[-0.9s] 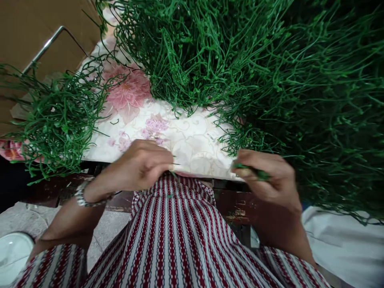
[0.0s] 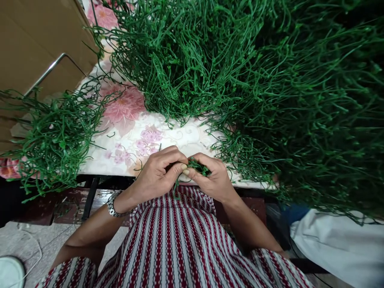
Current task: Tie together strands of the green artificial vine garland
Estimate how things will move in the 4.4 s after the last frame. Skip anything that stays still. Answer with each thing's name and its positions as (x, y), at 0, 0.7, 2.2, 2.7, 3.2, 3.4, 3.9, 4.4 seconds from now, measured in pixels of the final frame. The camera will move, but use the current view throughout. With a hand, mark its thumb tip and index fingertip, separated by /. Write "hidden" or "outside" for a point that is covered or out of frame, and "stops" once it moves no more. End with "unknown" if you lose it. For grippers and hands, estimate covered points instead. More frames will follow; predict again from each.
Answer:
small bunch of green vine strands: (191, 166) (183, 175) (181, 167) (181, 179) (181, 165) (183, 167) (177, 173) (180, 173)
right hand: (184, 171)/(187, 169) (234, 178)/(232, 179) (179, 170)/(184, 166) (197, 184)/(200, 190) (179, 166)/(183, 155) (176, 170)/(178, 161) (180, 173)/(179, 174) (197, 167)/(198, 174)

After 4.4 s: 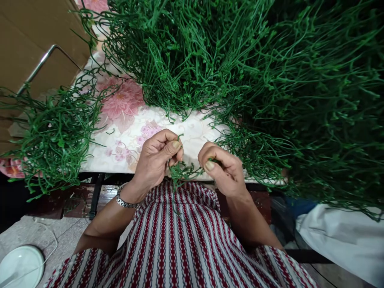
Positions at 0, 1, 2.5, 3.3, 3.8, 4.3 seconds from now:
small bunch of green vine strands: (183, 171) (182, 168) (189, 173) (198, 212) (192, 180) (192, 207)
left hand: (184, 141)/(178, 147) (178, 161)/(175, 148) (180, 173)/(181, 181) (180, 207)/(177, 219) (187, 179)/(186, 186) (183, 200)/(172, 208)
right hand: (202, 164)/(202, 171) (188, 169)/(185, 167) (188, 181)/(194, 184) (209, 213)/(211, 217) (195, 189)/(202, 191) (193, 214)/(213, 210)

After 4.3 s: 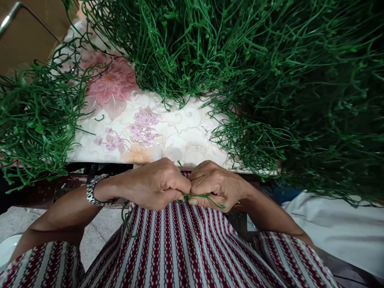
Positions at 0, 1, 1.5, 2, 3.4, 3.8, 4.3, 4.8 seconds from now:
small bunch of green vine strands: (189, 197) (191, 179) (186, 150) (188, 154) (183, 168) (186, 189) (183, 152) (189, 157)
left hand: (179, 190)/(168, 198) (186, 183)/(178, 194) (185, 150)/(185, 147) (192, 150)/(188, 146) (175, 169)/(169, 181) (168, 185)/(161, 198) (187, 153)/(180, 160) (179, 157)/(178, 166)
right hand: (190, 204)/(210, 200) (195, 185)/(195, 186) (262, 145)/(271, 145) (261, 172)/(261, 149) (184, 175)/(185, 176) (195, 188)/(199, 199) (184, 157)/(183, 148) (190, 159)/(186, 160)

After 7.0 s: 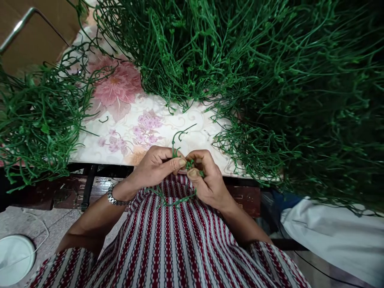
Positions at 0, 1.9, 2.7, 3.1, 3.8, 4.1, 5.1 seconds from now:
large clump of green vine strands: hidden hidden hidden outside hidden hidden (166, 121)
left hand: (187, 161)/(181, 172) (114, 115)/(115, 101) (186, 64)/(186, 59) (216, 83)/(222, 42) (210, 71)/(211, 52) (218, 76)/(215, 54) (156, 146)/(163, 138)
right hand: (188, 169)/(187, 160) (260, 153)/(256, 148) outside outside unknown

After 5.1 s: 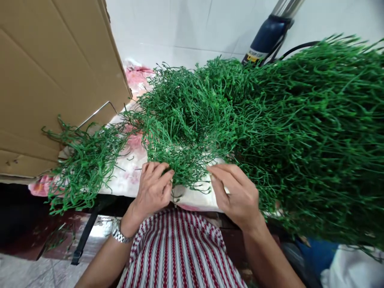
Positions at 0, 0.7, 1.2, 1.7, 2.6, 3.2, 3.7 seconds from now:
left hand: (169, 179)/(174, 173) (162, 155)/(168, 136) (153, 176)/(168, 166) (195, 185)/(200, 186) (191, 199)/(198, 193) (181, 180)/(184, 179) (179, 177)/(188, 169)
right hand: (212, 182)/(203, 171) (230, 152)/(227, 145) (216, 181)/(216, 166) (210, 194)/(208, 181) (208, 197)/(199, 184) (212, 190)/(208, 188) (205, 180)/(203, 178)

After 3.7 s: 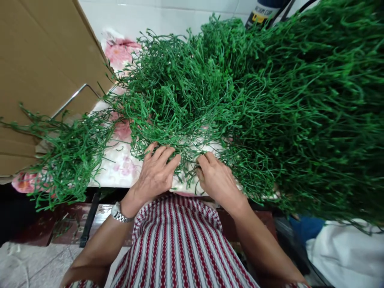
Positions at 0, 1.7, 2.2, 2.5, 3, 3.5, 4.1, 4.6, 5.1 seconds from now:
green vine sprig: hidden hidden hidden (228, 172) (189, 176) (185, 181) (183, 186) (184, 189) (188, 191)
left hand: (172, 166)/(182, 157) (166, 137)/(176, 109) (172, 131)/(174, 100) (163, 143)/(170, 121) (178, 173)/(187, 168) (184, 175)/(190, 177) (178, 180)/(185, 180) (177, 182)/(181, 182) (187, 187)/(191, 186)

